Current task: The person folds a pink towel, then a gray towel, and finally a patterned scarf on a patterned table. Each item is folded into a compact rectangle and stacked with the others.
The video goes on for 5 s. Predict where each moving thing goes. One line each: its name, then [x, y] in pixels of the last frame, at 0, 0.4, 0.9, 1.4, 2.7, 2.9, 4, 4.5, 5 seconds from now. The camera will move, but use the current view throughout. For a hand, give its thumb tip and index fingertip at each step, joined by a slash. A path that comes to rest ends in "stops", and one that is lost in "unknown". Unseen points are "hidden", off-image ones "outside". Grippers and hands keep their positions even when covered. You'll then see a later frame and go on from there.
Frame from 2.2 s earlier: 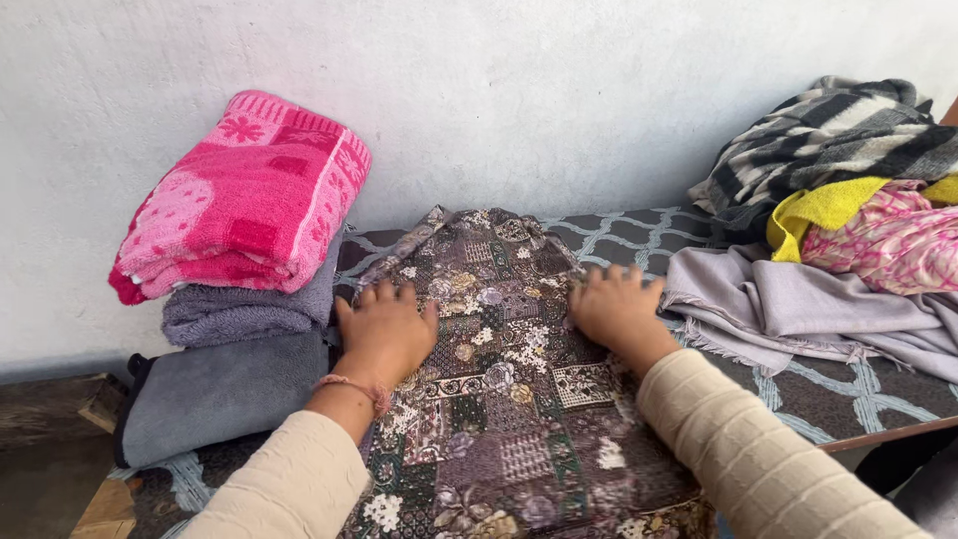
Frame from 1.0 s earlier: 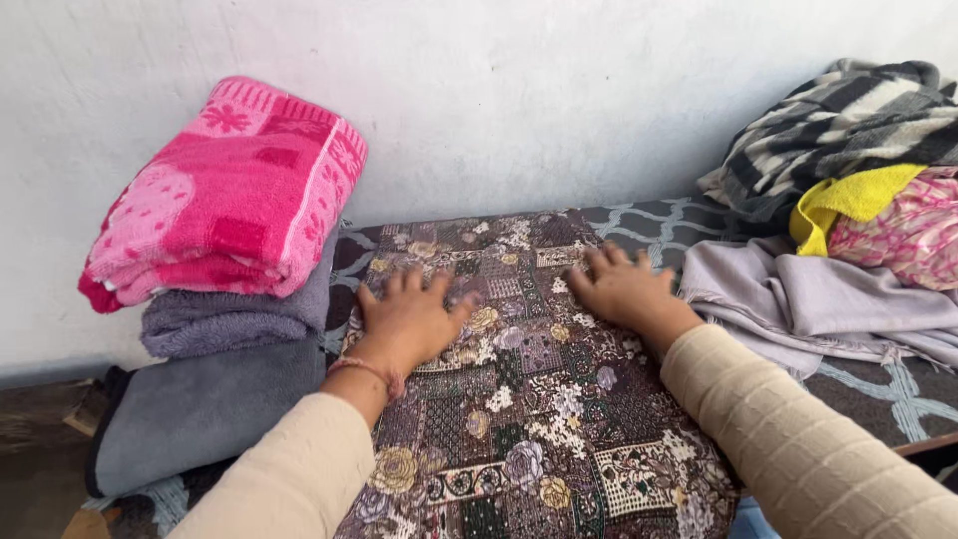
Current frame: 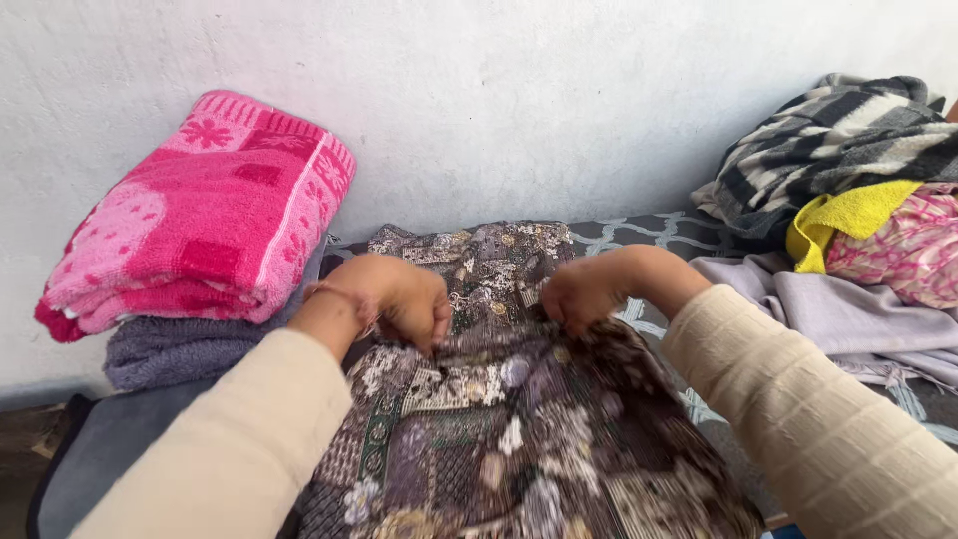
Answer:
brown floral patterned scarf: [509, 397] [513, 407] [506, 401] [517, 419] [520, 395] [502, 406] [505, 433] [510, 402] [506, 382]
left hand: [420, 348]/[427, 345] [492, 289]/[475, 251] [491, 296]/[469, 262] [474, 294]/[475, 257] [467, 255]/[456, 236] [482, 279]/[470, 255] [502, 362]/[485, 316] [482, 278]/[474, 250] [480, 262]/[498, 238]
right hand: [569, 318]/[558, 316] [490, 296]/[494, 263] [505, 299]/[508, 263] [517, 269]/[517, 240] [512, 245]/[511, 217] [525, 271]/[538, 274] [521, 371]/[505, 324] [498, 280]/[493, 251] [531, 257]/[528, 244]

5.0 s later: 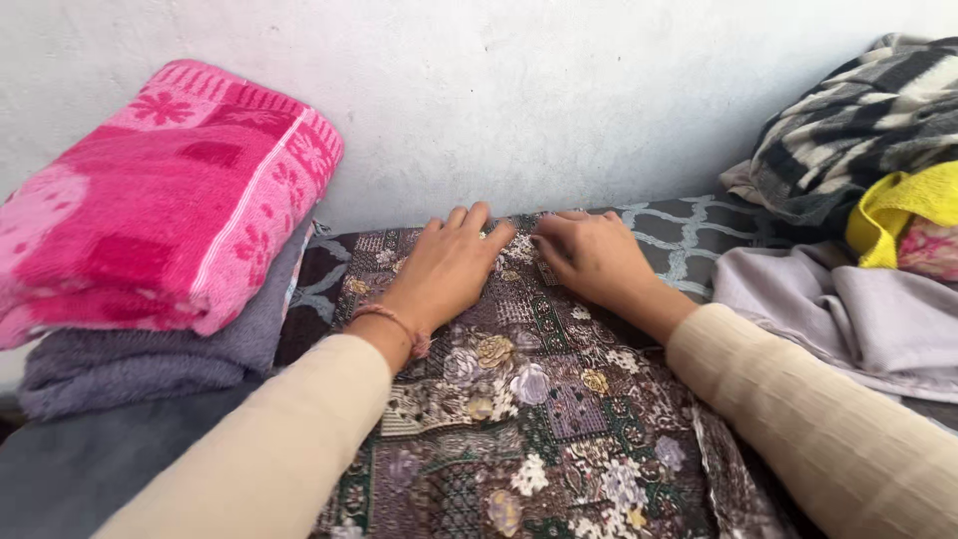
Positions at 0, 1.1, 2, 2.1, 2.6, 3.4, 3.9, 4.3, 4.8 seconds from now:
brown floral patterned scarf: [516, 389] [522, 339] [515, 326] [509, 324] [489, 320] [522, 288] [521, 280] stops
left hand: [486, 257]/[506, 230] [489, 282]/[485, 255] [391, 305]/[394, 291] [397, 306]/[406, 293] [358, 291]/[364, 290] [435, 302]/[453, 290] [422, 306]/[412, 282] [426, 305]/[420, 271] [400, 295]/[372, 256]
right hand: [542, 250]/[539, 235] [561, 277]/[555, 249] [674, 318]/[623, 299] [660, 331]/[621, 316] [639, 345]/[590, 325] [637, 261]/[627, 262] [625, 288]/[619, 247] [636, 274]/[636, 261] [621, 277]/[663, 225]

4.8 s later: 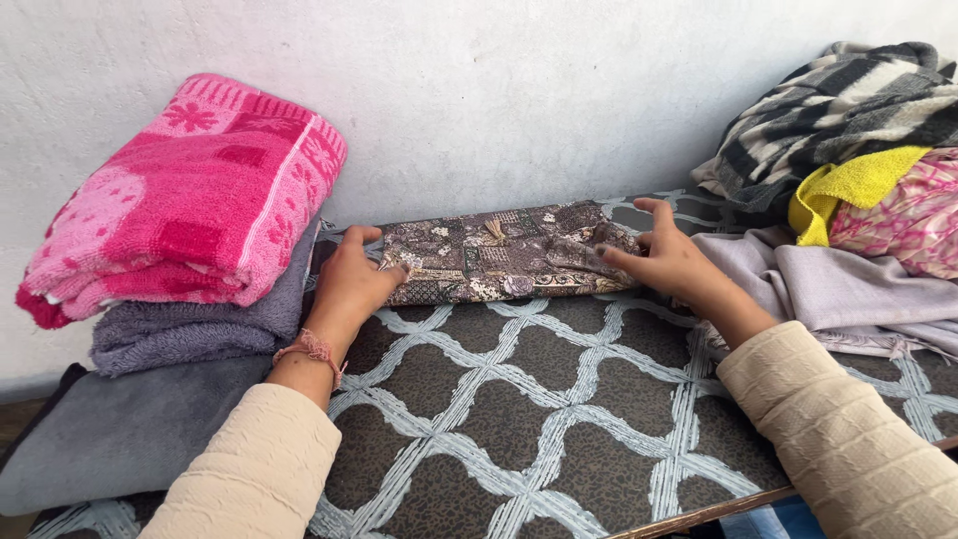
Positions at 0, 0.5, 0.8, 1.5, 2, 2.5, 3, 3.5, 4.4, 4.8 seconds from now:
brown floral patterned scarf: [506, 255] [491, 249] [493, 238] [510, 240] [500, 260] [506, 254] [501, 247] [484, 239] [494, 261] [484, 258]
left hand: [400, 272]/[373, 237] [374, 264]/[377, 245] [374, 248]/[380, 237] [365, 235]/[384, 228] [382, 271]/[385, 256] [473, 299]/[468, 256] [384, 268]/[401, 252] [352, 228]/[347, 220] [367, 238]/[357, 247] [372, 245]/[349, 228]
right hand: [602, 251]/[641, 204] [607, 282]/[611, 252] [628, 236]/[622, 223] [651, 213]/[644, 222] [617, 264]/[646, 246] [553, 291]/[541, 247] [611, 271]/[600, 250] [612, 278]/[599, 255] [634, 219]/[615, 221] [607, 246]/[593, 221]

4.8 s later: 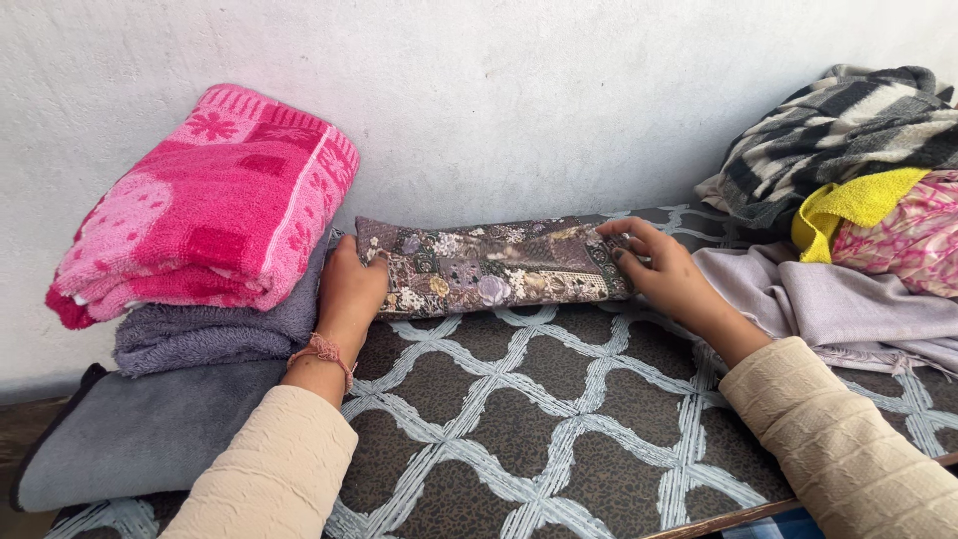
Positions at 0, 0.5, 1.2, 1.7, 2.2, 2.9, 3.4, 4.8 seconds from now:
left hand: [384, 251]/[361, 235] [375, 267]/[378, 233] [479, 312]/[454, 273] [431, 308]/[454, 284] [397, 249]/[390, 238] [417, 260]/[384, 251] [380, 251]/[367, 245] [368, 275]/[369, 279]
right hand: [616, 257]/[602, 232] [625, 266]/[622, 241] [546, 308]/[552, 262] [573, 302]/[552, 282] [580, 264]/[588, 258] [599, 276]/[594, 222] [620, 234]/[614, 228] [593, 268]/[601, 265]

